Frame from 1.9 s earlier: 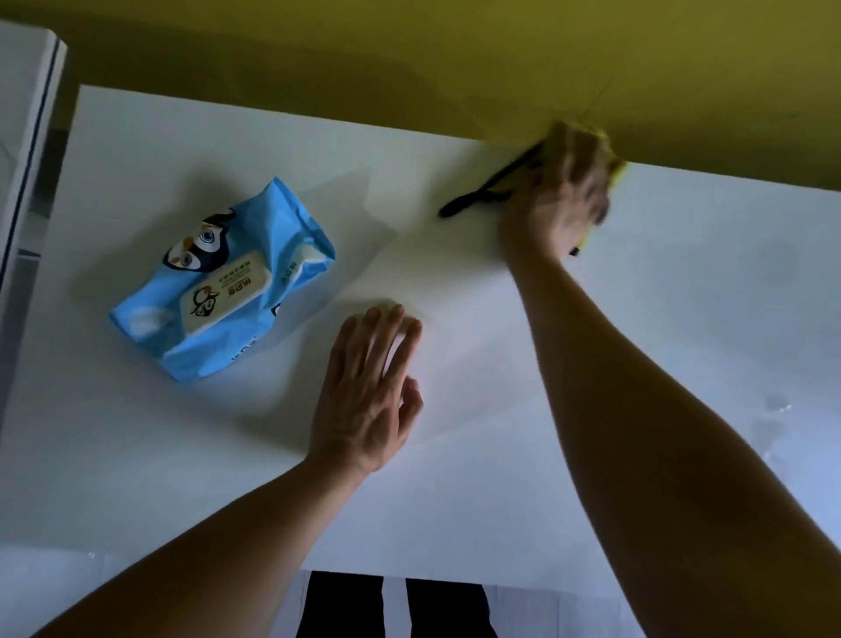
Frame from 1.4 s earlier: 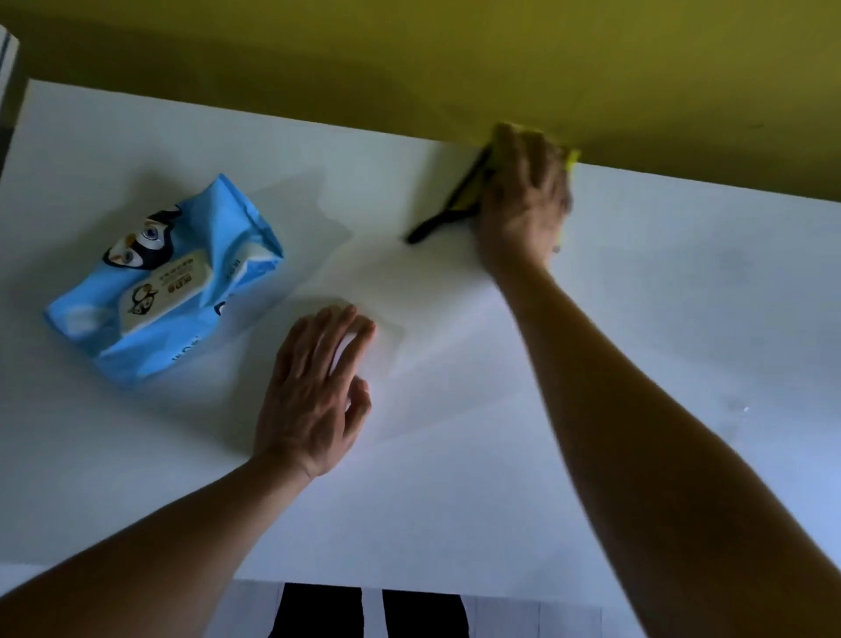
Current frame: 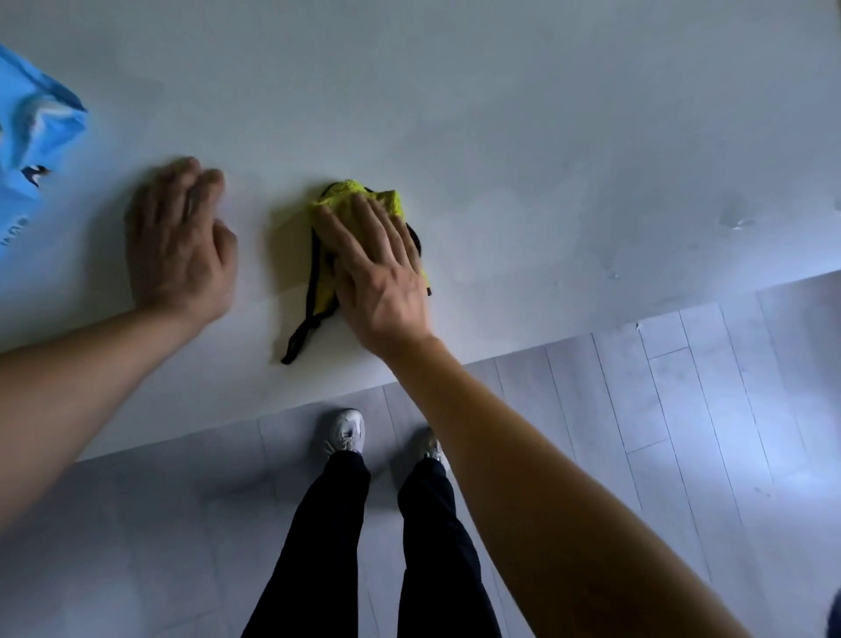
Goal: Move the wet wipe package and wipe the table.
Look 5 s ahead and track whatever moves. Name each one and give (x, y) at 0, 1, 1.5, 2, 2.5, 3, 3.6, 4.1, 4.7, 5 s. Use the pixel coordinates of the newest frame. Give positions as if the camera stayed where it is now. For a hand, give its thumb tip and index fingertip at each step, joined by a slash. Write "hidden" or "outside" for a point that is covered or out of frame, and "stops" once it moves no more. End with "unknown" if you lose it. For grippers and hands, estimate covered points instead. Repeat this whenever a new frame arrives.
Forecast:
yellow cleaning cloth with black trim: (364, 243) (519, 236) (439, 197) (632, 158) (407, 156) (562, 68) outside (506, 24) (579, 165) (636, 237)
left hand: (214, 219)/(213, 174) (370, 263)/(359, 212) (372, 257)/(352, 215) (370, 262)/(356, 213) (370, 265)/(351, 223) (367, 255)/(353, 214) (447, 170)/(452, 121) (444, 167)/(450, 118) (457, 163)/(454, 121) (571, 211)/(575, 165)
right hand: (341, 259)/(335, 208) (503, 247)/(501, 202) (414, 211)/(414, 159) (615, 156)/(634, 112) (388, 171)/(370, 127) (537, 69)/(554, 22) outside (495, 27)/outside (557, 178)/(564, 132) (614, 246)/(619, 204)

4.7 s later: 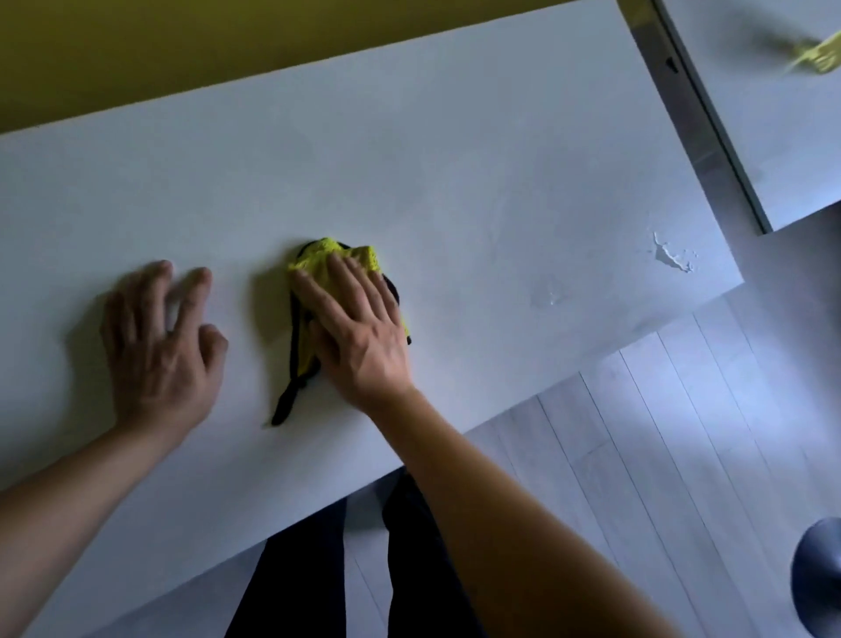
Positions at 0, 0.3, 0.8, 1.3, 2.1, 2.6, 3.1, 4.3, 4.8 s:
yellow cleaning cloth with black trim: (342, 300) (425, 360) (633, 286) (501, 290) (537, 218) (384, 254) (500, 179) (428, 59) (322, 109)
left hand: (202, 324)/(194, 274) (351, 343)/(349, 290) (366, 338)/(363, 288) (355, 334)/(339, 287) (351, 336)/(336, 288) (353, 330)/(327, 292) (348, 336)/(327, 290) (304, 221)/(279, 162) (303, 218)/(273, 168)
right hand: (320, 319)/(312, 271) (403, 376)/(395, 332) (615, 287)/(632, 247) (486, 305)/(483, 261) (520, 229)/(523, 182) (355, 274)/(342, 230) (479, 186)/(483, 141) (419, 65)/(405, 24) (293, 124)/(278, 78)

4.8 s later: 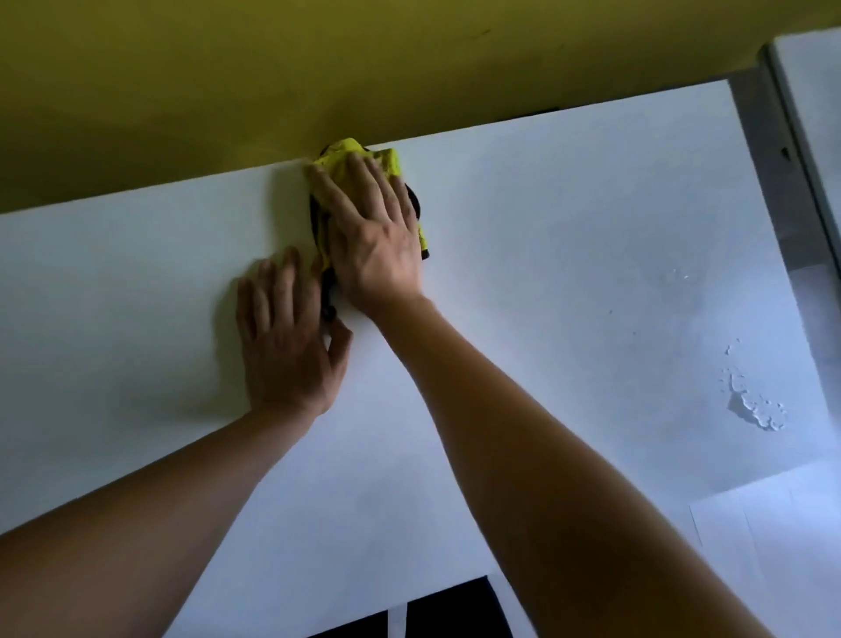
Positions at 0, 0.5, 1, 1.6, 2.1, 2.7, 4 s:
yellow cleaning cloth with black trim: (364, 204) (649, 224) (591, 327) (638, 453) (826, 408) (792, 345) (639, 240)
left hand: (326, 316)/(303, 260) (332, 319)/(314, 257) (491, 377)/(494, 325) (572, 400)/(584, 350) (566, 401)/(582, 349) (556, 397)/(559, 349) (512, 274)/(496, 219)
right hand: (330, 219)/(321, 170) (629, 232)/(639, 185) (571, 341)/(571, 293) (609, 461)/(617, 419) (809, 409)/(839, 374) (766, 350)/(787, 303) (624, 248)/(620, 206)

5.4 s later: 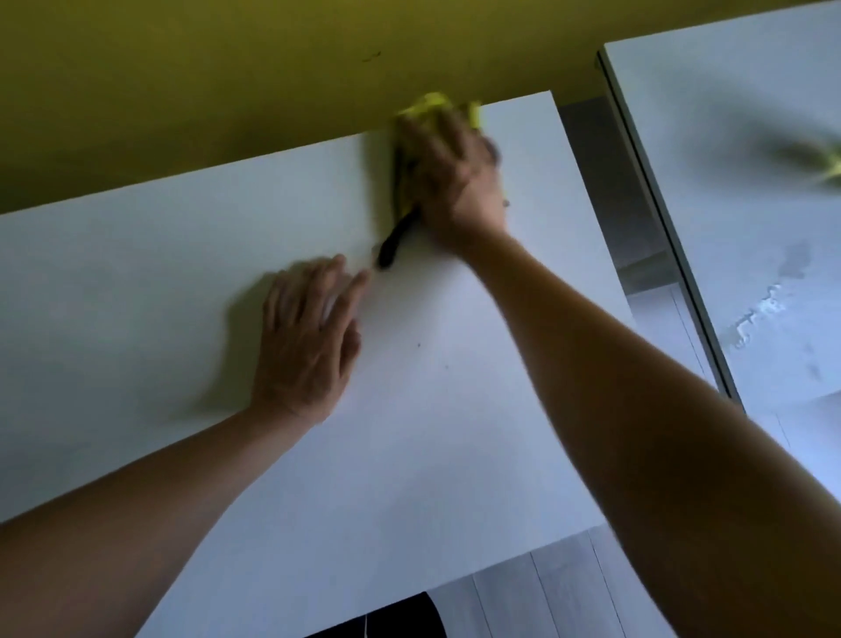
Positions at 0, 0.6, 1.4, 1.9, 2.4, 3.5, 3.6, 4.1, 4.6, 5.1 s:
yellow cleaning cloth with black trim: (444, 155) (494, 250) (648, 362) (659, 431) (505, 501) (552, 144) (547, 125) (591, 241) (567, 172) (569, 179)
left hand: (351, 320)/(355, 268) (383, 343)/(382, 287) (379, 341)/(384, 287) (379, 344)/(383, 289) (379, 345)/(384, 291) (488, 251)/(488, 200) (487, 250)/(488, 198) (489, 256)/(491, 198) (486, 246)/(487, 196) (489, 241)/(492, 194)
right hand: (420, 164)/(414, 123) (478, 258)/(471, 212) (637, 364)/(658, 317) (637, 440)/(652, 390) (484, 517)/(476, 467) (534, 121)/(558, 74) (537, 100)/(562, 61) (582, 223)/(604, 186) (561, 158)/(577, 119) (568, 167)/(585, 126)

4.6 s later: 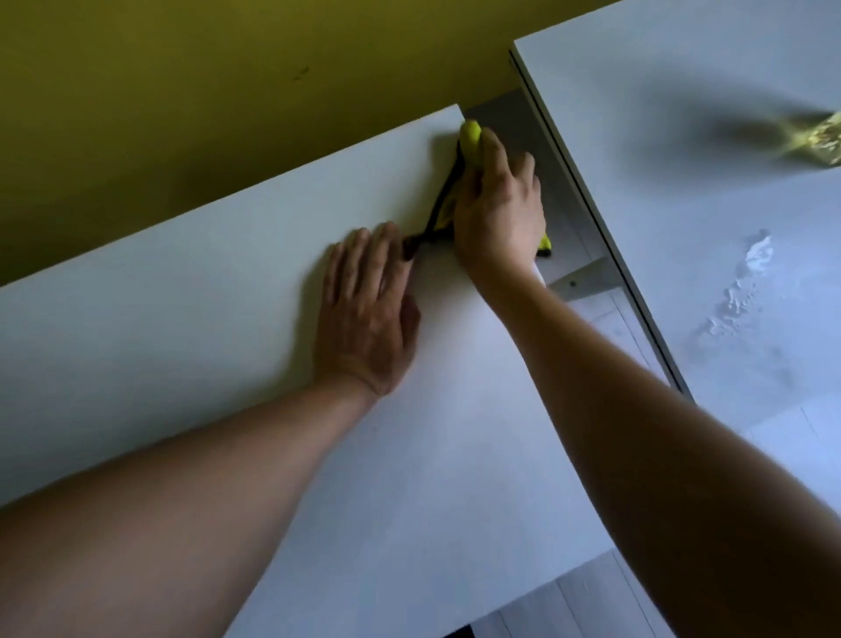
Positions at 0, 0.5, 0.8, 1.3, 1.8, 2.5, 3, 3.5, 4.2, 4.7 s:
yellow cleaning cloth with black trim: (489, 192) (493, 199) (551, 327) (543, 306) (624, 488) (639, 526) (569, 557) (568, 550) (472, 610) (563, 563)
left hand: (405, 291)/(400, 236) (406, 286)/(403, 234) (404, 293)/(403, 235) (403, 292)/(404, 236) (406, 298)/(405, 239) (426, 421)/(448, 366) (338, 562)/(370, 497) (339, 564)/(373, 498) stops
right hand: (477, 180)/(490, 133) (488, 187)/(501, 140) (541, 319)/(556, 267) (541, 296)/(557, 252) (618, 467)/(638, 430) (655, 514)/(687, 497) (550, 551)/(614, 566) (563, 545)/(628, 557) (458, 602)/(523, 611) (546, 561)/(613, 574)

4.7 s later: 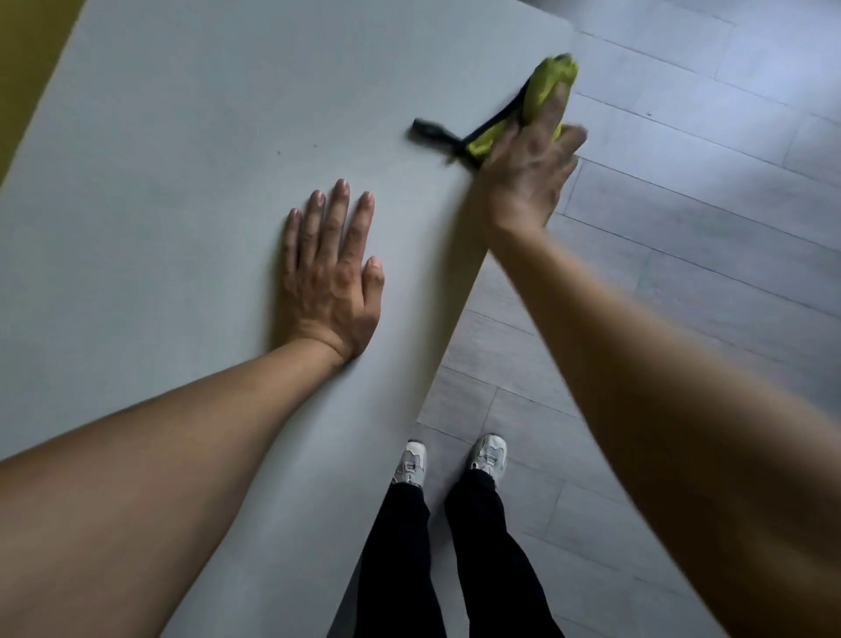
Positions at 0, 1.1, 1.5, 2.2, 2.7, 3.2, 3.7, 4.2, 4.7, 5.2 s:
yellow cleaning cloth with black trim: (532, 118) (436, 337) (485, 227) (454, 309) (354, 547) (435, 350) (364, 511) outside (344, 564) outside
left hand: (370, 257)/(357, 192) (368, 255)/(360, 192) (340, 387)/(340, 326) (274, 582)/(269, 516) (273, 583)/(269, 518) (268, 584)/(268, 520) (257, 593)/(249, 529) outside outside outside
right hand: (517, 125)/(570, 85) (422, 344)/(471, 306) (474, 242)/(521, 199) (447, 323)/(487, 274) (331, 563)/(382, 508) (430, 379)/(468, 328) (350, 524)/(393, 485) outside/(335, 622) (330, 583)/(375, 546) outside

